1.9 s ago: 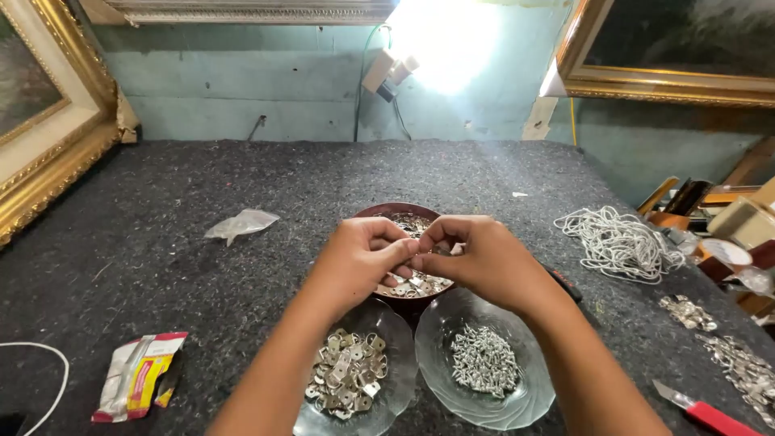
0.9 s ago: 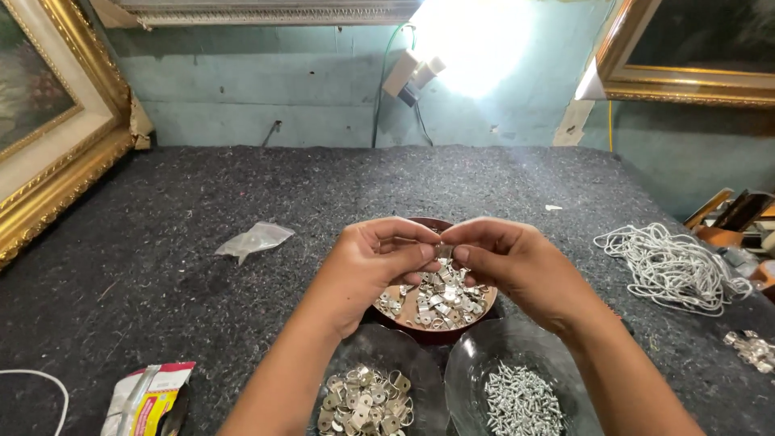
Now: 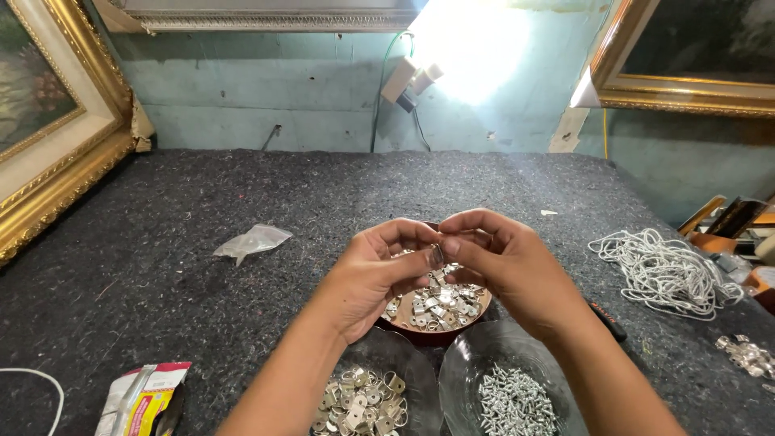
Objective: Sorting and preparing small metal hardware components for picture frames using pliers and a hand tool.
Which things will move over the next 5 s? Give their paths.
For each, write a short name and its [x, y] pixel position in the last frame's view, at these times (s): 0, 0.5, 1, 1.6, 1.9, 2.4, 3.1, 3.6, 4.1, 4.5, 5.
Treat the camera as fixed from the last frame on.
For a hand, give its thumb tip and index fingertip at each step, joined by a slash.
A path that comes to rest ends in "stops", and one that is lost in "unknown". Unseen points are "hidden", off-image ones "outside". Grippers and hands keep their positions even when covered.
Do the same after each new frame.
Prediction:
small metal D-ring hanger: [436, 256] [441, 249] [439, 245] [440, 246] [442, 251] [440, 241] [438, 234] [440, 230] [438, 225] [443, 229] [444, 231]
left hand: [443, 254]/[436, 237] [436, 251]/[432, 239] [438, 252]/[432, 236] [433, 254]/[430, 242] [435, 253]/[436, 246] [434, 250]/[437, 234] [433, 254]/[443, 248] [433, 243]/[435, 237] [433, 237]/[424, 229] [435, 234]/[408, 230] [436, 237]/[396, 231]
right hand: [445, 248]/[444, 230] [419, 269]/[437, 222] [424, 264]/[443, 214] [425, 268]/[456, 221] [427, 269]/[472, 230] [431, 265]/[479, 222] [439, 257]/[444, 233] [437, 250]/[437, 218] [444, 241]/[435, 224] [452, 235]/[445, 232] [453, 236]/[449, 233]

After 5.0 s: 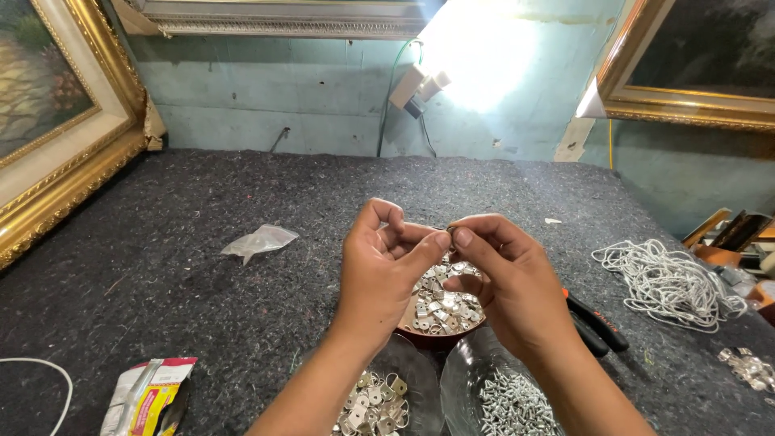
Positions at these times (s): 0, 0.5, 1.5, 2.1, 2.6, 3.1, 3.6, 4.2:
left hand: [443, 238]/[404, 232] [442, 229]/[434, 225] [449, 243]/[449, 228] [453, 250]/[455, 241] [448, 244]/[445, 244] [448, 246]/[437, 243] [455, 244]/[444, 231] [455, 241]/[449, 230]
right hand: [459, 237]/[455, 235] [452, 232]/[442, 236] [460, 223]/[444, 258] [458, 232]/[448, 242] [453, 236]/[442, 240] [462, 233]/[449, 234] stops

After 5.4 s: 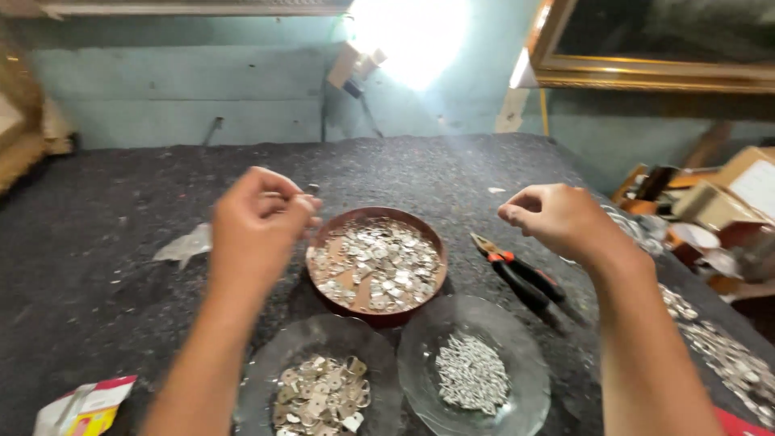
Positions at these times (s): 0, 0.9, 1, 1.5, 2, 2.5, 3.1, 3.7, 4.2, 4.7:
pliers with black and orange handles: [511, 266] [526, 230] [511, 195] [364, 196] [367, 213] [343, 236] [304, 265] [290, 276] [291, 276] [286, 281]
small metal D-ring hanger: [311, 191] [307, 186] [297, 182] [299, 186] [301, 191] [303, 195] [269, 204] [273, 210] stops
left hand: [308, 205]/[301, 197] [306, 186]/[299, 207] [288, 180]/[293, 194] [334, 198]/[340, 216] [339, 215]/[356, 221] [308, 194]/[286, 211] [263, 204]/[270, 197] [271, 208]/[273, 207] [270, 205]/[273, 212] [266, 202]/[272, 209]
right hand: [504, 212]/[507, 214] [510, 213]/[519, 244] [509, 189]/[506, 211] [409, 191]/[423, 233] [411, 208]/[407, 245] [378, 229]/[359, 216] [355, 273]/[384, 282] [346, 281]/[360, 292] [345, 285]/[359, 288] [343, 286]/[360, 294]

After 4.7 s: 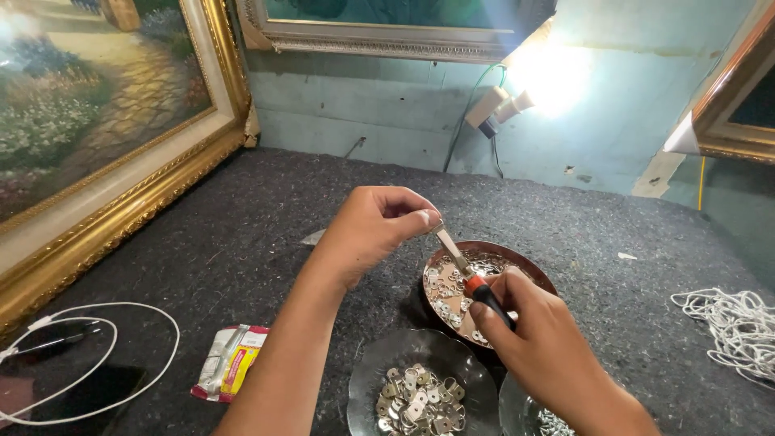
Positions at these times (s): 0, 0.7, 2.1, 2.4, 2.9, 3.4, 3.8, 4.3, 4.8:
pliers with black and orange handles: [473, 282] [479, 286] [476, 284] [478, 287] [525, 275] [612, 310] [611, 308] [622, 315] [617, 310]
small metal D-ring hanger: [438, 224] [441, 231] [442, 227] [444, 226] [441, 226] [447, 234] [507, 257] [590, 353] [518, 352]
left hand: [439, 216]/[440, 222] [442, 223]/[443, 227] [437, 212]/[442, 219] [442, 217]/[443, 222] [436, 213]/[439, 218] [449, 228]/[450, 223] [503, 256]/[498, 246] [585, 359]/[584, 339] [510, 343]/[519, 337]
right hand: [477, 306]/[489, 317] [480, 307]/[502, 318] [475, 306]/[503, 320] [478, 311]/[499, 323] [514, 295]/[541, 316] [609, 331]/[631, 337] [595, 331]/[628, 328] [599, 332]/[641, 325] [593, 328]/[635, 324]

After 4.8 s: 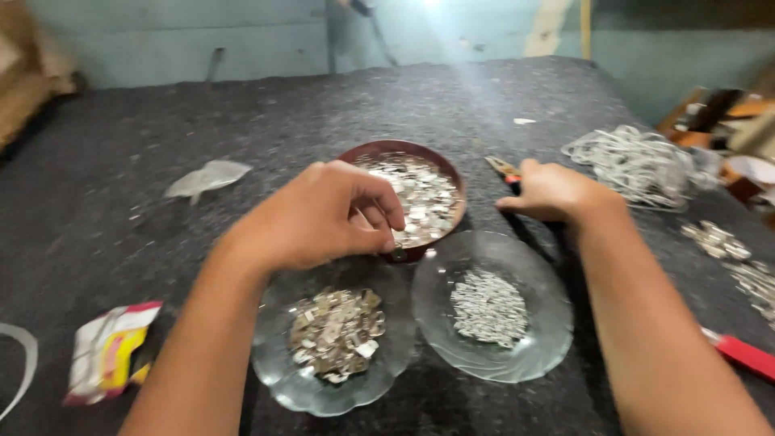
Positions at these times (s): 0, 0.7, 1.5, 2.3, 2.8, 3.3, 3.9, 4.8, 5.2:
pliers with black and orange handles: [511, 178] [491, 188] [490, 179] [469, 176] [447, 173] stops
small metal D-ring hanger: hidden hidden hidden hidden hidden [337, 160] [316, 164] [311, 160] [308, 159]
left hand: [387, 244]/[397, 234] [273, 249]/[301, 237] [346, 223]/[354, 218] [314, 165]/[322, 175] [315, 170]/[324, 175] [330, 179]/[332, 169] [305, 171]/[308, 173] [308, 175]/[311, 160] [307, 176]/[308, 159]
right hand: [491, 202]/[531, 186] [490, 206]/[531, 188] [490, 206]/[524, 192] [450, 172]/[455, 169] [382, 202]/[366, 193] [346, 158]/[346, 169] [363, 204]/[352, 187] [344, 198]/[349, 191] [346, 201]/[346, 191]

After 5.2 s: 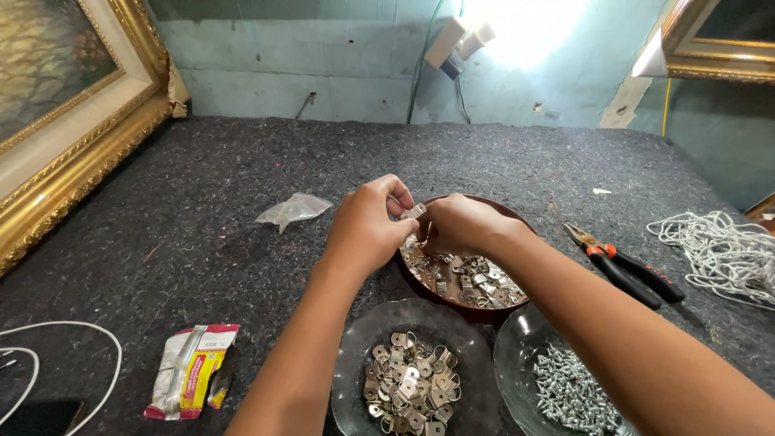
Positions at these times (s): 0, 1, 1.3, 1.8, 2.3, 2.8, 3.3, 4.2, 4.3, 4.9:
small metal D-ring hanger: [414, 212] [439, 213] [482, 221] [499, 229] [494, 225] [483, 235] [479, 222] [490, 216] stops
left hand: [411, 228]/[413, 211] [424, 227]/[430, 214] [459, 229]/[465, 218] [482, 234]/[487, 221] [484, 227]/[482, 217] [482, 240]/[477, 233] [471, 222]/[473, 210] [500, 238]/[488, 212] [501, 236]/[490, 212] [489, 224]/[487, 207]
right hand: [429, 253]/[429, 242] [457, 217]/[455, 213] [507, 224]/[503, 217] [516, 240]/[512, 222] [517, 211]/[494, 217] [480, 244]/[506, 257] [487, 226]/[461, 216] [493, 221]/[490, 219] [498, 219]/[493, 218] [500, 216]/[499, 222]

